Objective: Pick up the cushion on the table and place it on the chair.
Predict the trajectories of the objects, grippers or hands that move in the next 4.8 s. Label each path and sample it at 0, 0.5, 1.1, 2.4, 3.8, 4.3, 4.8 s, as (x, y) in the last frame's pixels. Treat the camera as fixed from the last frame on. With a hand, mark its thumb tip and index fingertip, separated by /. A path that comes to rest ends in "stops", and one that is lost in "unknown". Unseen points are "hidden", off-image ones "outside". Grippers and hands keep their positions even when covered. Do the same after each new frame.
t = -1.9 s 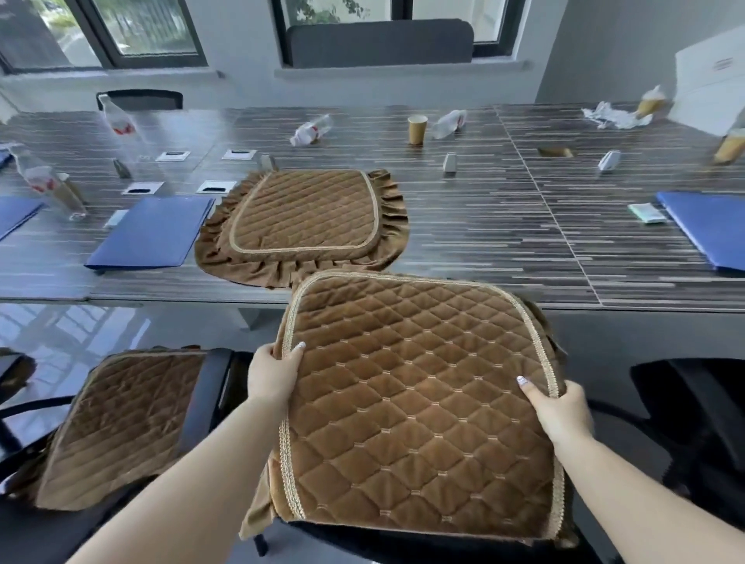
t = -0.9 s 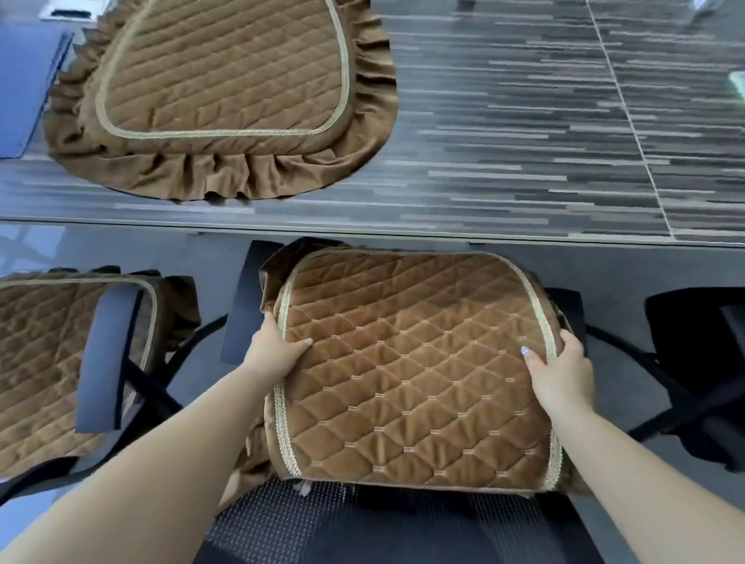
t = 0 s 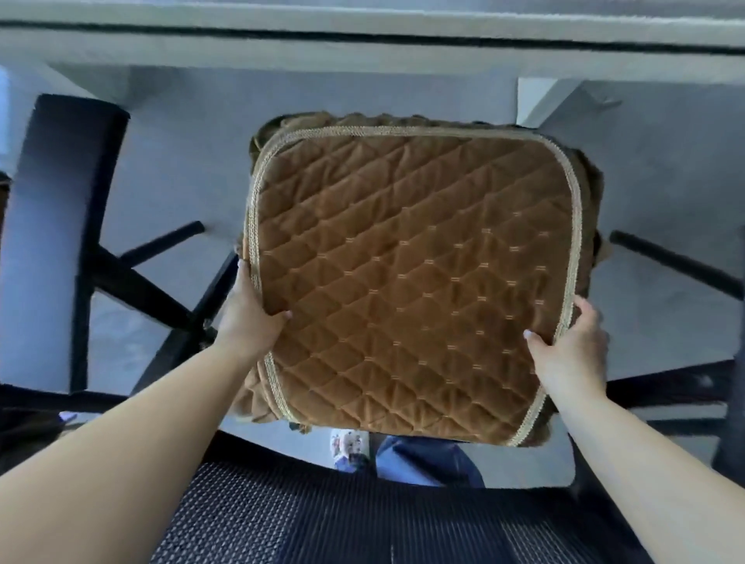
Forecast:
left hand: (291, 311)/(242, 255) (340, 301)/(323, 227) (370, 297)/(370, 228) (89, 378)/(74, 238) unknown
right hand: (527, 332)/(576, 298) (472, 319)/(511, 263) (416, 291)/(430, 222) (298, 264)/(314, 158) unknown

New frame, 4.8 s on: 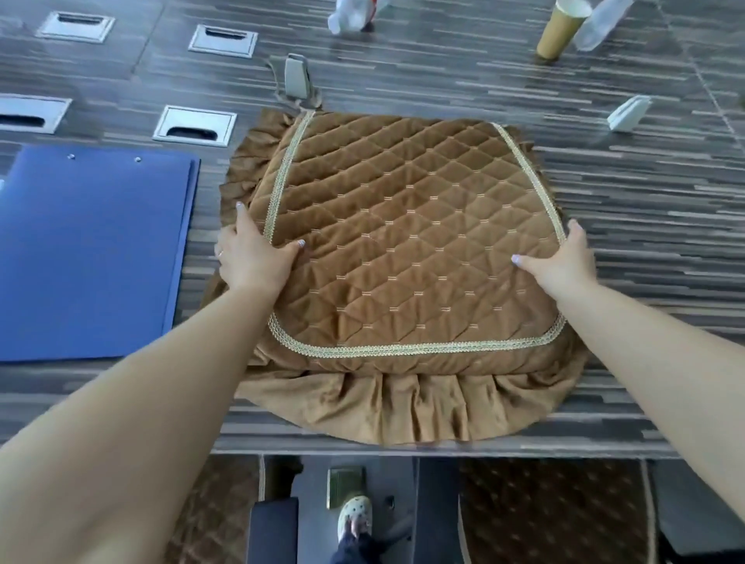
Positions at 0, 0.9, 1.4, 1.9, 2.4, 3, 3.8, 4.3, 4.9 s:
brown quilted ruffled cushion: (410, 236) outside outside outside outside outside outside outside outside
left hand: (301, 236)/(234, 203) outside outside outside outside outside outside outside outside
right hand: (508, 256)/(568, 223) outside outside outside outside outside outside outside outside

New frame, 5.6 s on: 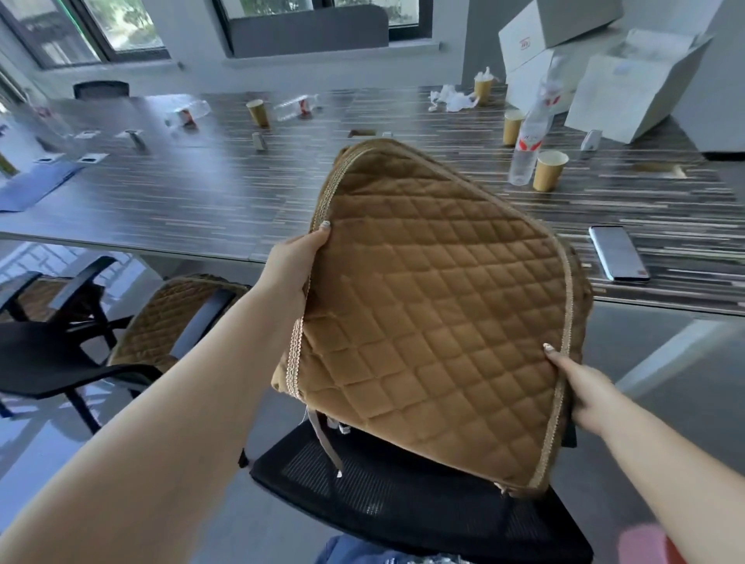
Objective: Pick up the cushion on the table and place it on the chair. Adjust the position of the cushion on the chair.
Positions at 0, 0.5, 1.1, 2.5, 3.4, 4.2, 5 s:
brown quilted ruffled cushion: (433, 314) (432, 452) (429, 392) (423, 413) (419, 410) (421, 408) (426, 361)
left hand: (337, 222)/(341, 241) (321, 372)/(313, 389) (353, 338)/(336, 336) (405, 386)/(398, 344) (369, 380)/(355, 351) (367, 392)/(356, 365) (176, 393)/(170, 378)
right hand: (536, 346)/(536, 358) (526, 434)/(542, 451) (501, 354)/(524, 347) (425, 381)/(437, 348) (468, 396)/(478, 370) (449, 394)/(462, 373) (238, 374)/(236, 361)

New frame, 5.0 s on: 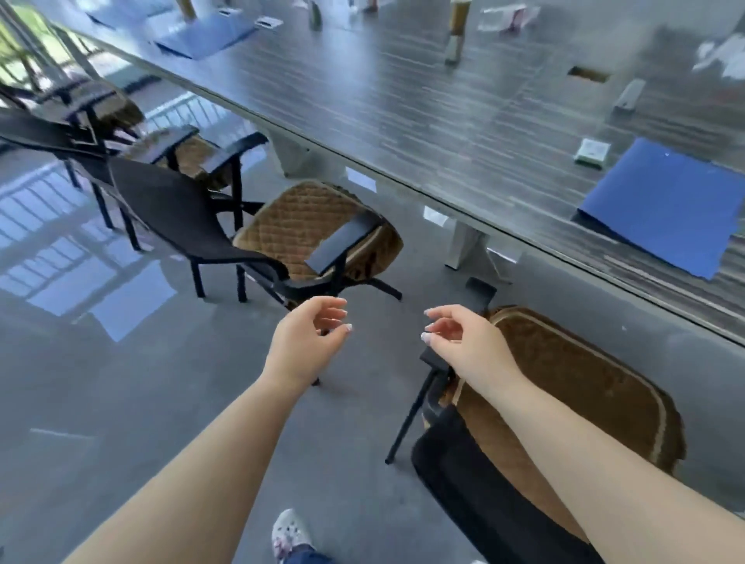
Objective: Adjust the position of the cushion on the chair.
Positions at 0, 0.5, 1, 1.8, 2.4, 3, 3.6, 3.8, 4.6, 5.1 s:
brown quilted ruffled cushion: (305, 229) (305, 229) (305, 229) (305, 229) (313, 253) (312, 273) (360, 242) stops
left hand: (348, 326)/(346, 306) (129, 228)/(128, 206) (172, 158)/(173, 143) (264, 175)/(270, 169) (283, 218)/(286, 196) (275, 227)/(281, 202) (275, 178)/(280, 179) (234, 150)/(238, 150) outside outside
right hand: (422, 334)/(423, 317) (221, 232)/(224, 211) (244, 173)/(254, 162) (302, 213)/(326, 209) (339, 257)/(367, 243) (332, 262)/(359, 250) (284, 187)/(288, 185) (240, 148)/(243, 145) outside (12, 73)/(13, 70)

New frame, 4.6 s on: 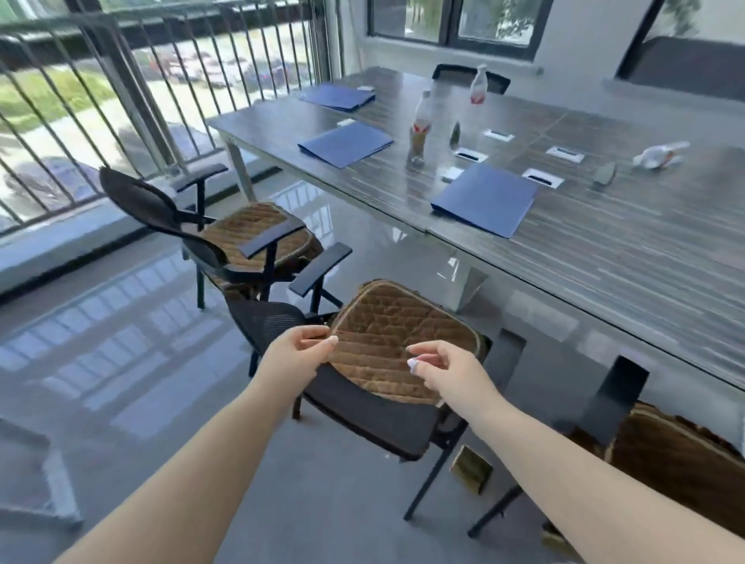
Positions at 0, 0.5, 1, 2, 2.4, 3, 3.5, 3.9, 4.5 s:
brown quilted ruffled cushion: (396, 343) (396, 343) (396, 343) (393, 352) (392, 353) (368, 281) stops
left hand: (336, 336)/(332, 328) (302, 283)/(301, 279) (348, 278)/(348, 279) (361, 319)/(357, 298) (362, 319)/(358, 298) (366, 294)/(366, 294) (233, 214)/(234, 214) (86, 190)/(91, 193) (119, 154)/(123, 156)
right hand: (408, 361)/(405, 352) (364, 302)/(363, 296) (393, 295)/(394, 294) (428, 375)/(463, 364) (428, 378)/(463, 368) (384, 306)/(388, 301) (257, 218)/(257, 213) (138, 206)/(138, 202) (166, 184)/(164, 182)

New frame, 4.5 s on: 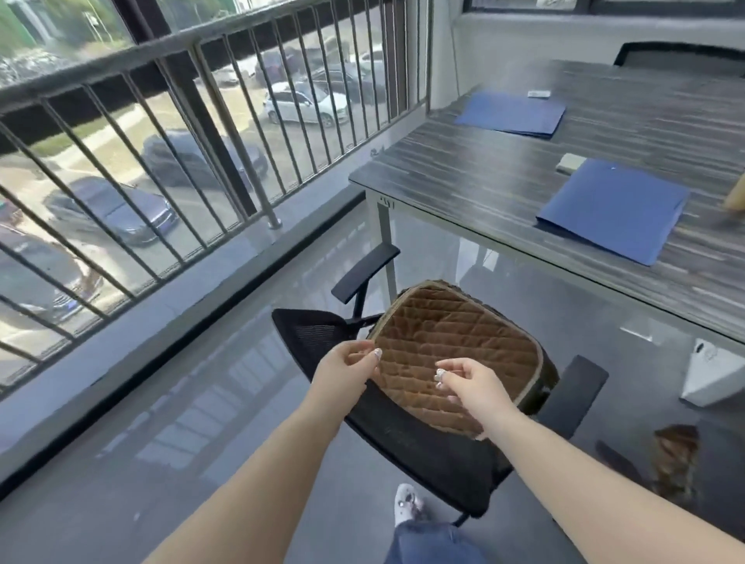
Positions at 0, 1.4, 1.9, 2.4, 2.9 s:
brown quilted ruffled cushion: (448, 355) (439, 354) (443, 354) (440, 357) (441, 305)
left hand: (378, 348)/(376, 342) (408, 326)/(407, 301) (415, 325)/(412, 296) (412, 329)/(410, 303) (457, 241)/(461, 236)
right hand: (438, 372)/(434, 368) (489, 392)/(533, 388) (493, 393)/(539, 389) (492, 383)/(527, 381) (501, 258)/(505, 254)

